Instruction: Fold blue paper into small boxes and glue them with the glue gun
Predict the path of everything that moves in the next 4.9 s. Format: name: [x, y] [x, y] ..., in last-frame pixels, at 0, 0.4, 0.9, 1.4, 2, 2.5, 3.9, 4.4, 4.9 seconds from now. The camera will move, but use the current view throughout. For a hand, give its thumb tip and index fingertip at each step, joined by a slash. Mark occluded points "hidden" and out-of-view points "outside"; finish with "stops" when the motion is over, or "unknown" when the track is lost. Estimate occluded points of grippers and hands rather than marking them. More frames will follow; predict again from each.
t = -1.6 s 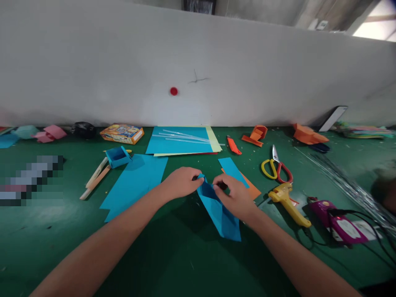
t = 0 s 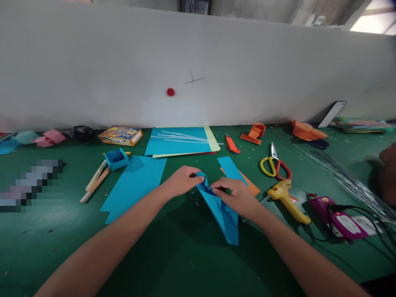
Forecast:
creased blue paper piece: [220, 210] [219, 209] [219, 213] [216, 205] [213, 203] [211, 204] [217, 203] [211, 214] [214, 212]
left hand: [205, 178]/[197, 184] [209, 182]/[194, 187] [209, 188]/[203, 193] [207, 182]/[207, 185] [209, 186]/[213, 178] [207, 184]/[213, 176] [211, 187]/[212, 169] [204, 191]/[200, 196] [206, 189]/[196, 193]
right hand: [214, 189]/[209, 190] [213, 191]/[216, 189] [210, 194]/[213, 192] [215, 188]/[214, 192] [215, 186]/[215, 189] [213, 188]/[213, 190] [213, 187]/[214, 189] [213, 192]/[214, 195] [214, 189]/[219, 193]

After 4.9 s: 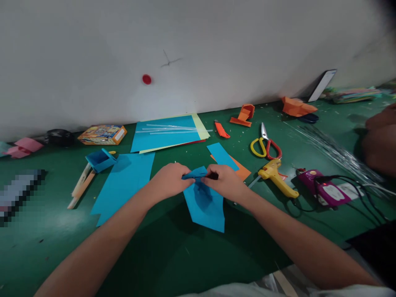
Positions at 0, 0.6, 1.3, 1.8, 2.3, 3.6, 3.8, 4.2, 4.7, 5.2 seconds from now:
creased blue paper piece: [204, 201] [206, 195] [206, 200] [205, 205] [204, 207] [206, 184] [204, 190] [207, 197] stops
left hand: [195, 180]/[184, 186] [194, 177]/[178, 181] [199, 182]/[185, 184] [196, 185]/[182, 192] [196, 182]/[182, 190] [194, 169]/[195, 164] [193, 170]/[196, 171] [197, 181]/[204, 179] [195, 178]/[203, 176] [199, 179]/[201, 181]
right hand: [203, 179]/[208, 182] [202, 180]/[206, 181] [201, 180]/[203, 182] [202, 184]/[210, 188] [202, 180]/[213, 187] [213, 167]/[221, 173] [211, 171]/[218, 176] [210, 177]/[214, 181] [209, 179]/[213, 182] [209, 180]/[212, 183]

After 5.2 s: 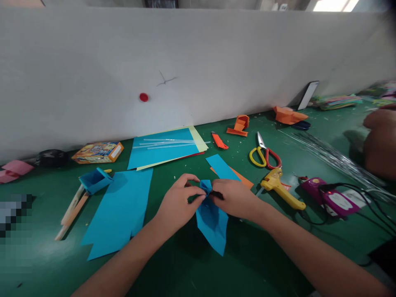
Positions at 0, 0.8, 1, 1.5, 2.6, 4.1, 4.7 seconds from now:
creased blue paper piece: [212, 217] [211, 222] [216, 224] [215, 218] [209, 211] [202, 207] [198, 209]
left hand: [202, 196]/[204, 197] [200, 204]/[204, 193] [202, 208]/[203, 203] [201, 201]/[202, 200] [201, 194]/[193, 188] [195, 190]/[199, 187] [190, 193]/[194, 196]
right hand: [212, 196]/[216, 199] [210, 204]/[212, 206] [212, 212]/[215, 210] [214, 197]/[214, 200] [210, 193]/[211, 194] [212, 190]/[203, 187] [210, 193]/[201, 191]

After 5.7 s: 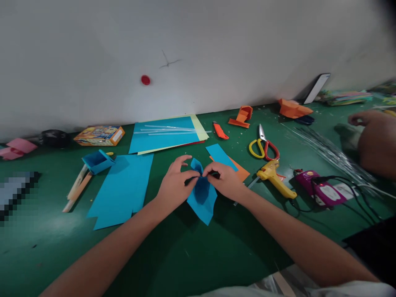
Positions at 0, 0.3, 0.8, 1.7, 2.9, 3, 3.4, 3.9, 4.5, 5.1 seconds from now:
creased blue paper piece: [202, 192] [201, 192] [202, 187] [202, 192] [207, 196] [208, 198] [200, 198] [200, 194] [201, 193] [202, 189]
left hand: [195, 177]/[199, 177] [193, 177]/[194, 176] [191, 174]/[193, 172] [196, 176]/[198, 176] [201, 180]/[198, 173] [200, 182]/[200, 176] [195, 178]/[198, 179] [196, 176]/[188, 166] [195, 174]/[197, 172] [194, 175]/[197, 173]
right hand: [210, 175]/[204, 177] [209, 174]/[203, 177] [212, 171]/[206, 172] [209, 174]/[203, 176] [210, 173]/[206, 170] [208, 176]/[203, 171] [209, 183]/[198, 171] stops

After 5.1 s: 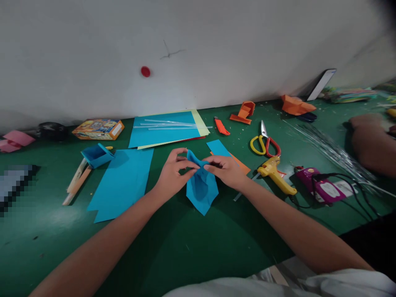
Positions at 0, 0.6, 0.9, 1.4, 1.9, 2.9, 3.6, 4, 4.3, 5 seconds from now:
creased blue paper piece: [202, 184] [198, 183] [196, 186] [197, 190] [197, 187] [192, 183] [192, 177] [191, 187] [195, 187] [190, 180]
left hand: [194, 170]/[197, 168] [192, 167]/[197, 168] [192, 168]/[194, 164] [197, 173]/[193, 155] [194, 173]/[194, 173] [184, 171]/[184, 163] [183, 172]/[174, 161] [188, 176]/[179, 166] [182, 176]/[189, 177] [184, 179]/[185, 166]
right hand: [204, 166]/[200, 165] [206, 164]/[200, 164] [199, 171]/[198, 160] [200, 170]/[200, 168] [202, 168]/[201, 166] [201, 172]/[196, 158] [202, 174]/[200, 161] [198, 182]/[192, 163] [206, 182]/[191, 188] [198, 194]/[193, 192]

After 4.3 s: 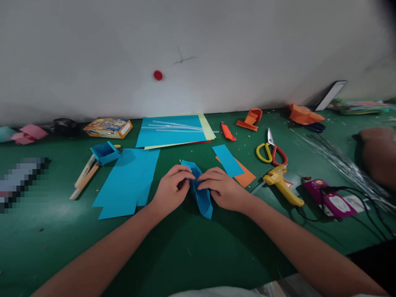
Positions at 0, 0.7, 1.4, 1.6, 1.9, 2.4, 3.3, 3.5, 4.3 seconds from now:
creased blue paper piece: [200, 191] [196, 183] [204, 190] [202, 190] [200, 193] [199, 200] [206, 217] [206, 220] [205, 213]
left hand: [188, 179]/[195, 180] [189, 181]/[192, 169] [190, 174]/[191, 175] stops
right hand: [212, 186]/[196, 192] [203, 198]/[198, 196] [210, 174]/[208, 173] [208, 178]/[206, 175] [207, 180]/[202, 178] [207, 182]/[197, 180] [200, 197]/[192, 180] [200, 198]/[189, 182] [202, 195]/[196, 184]

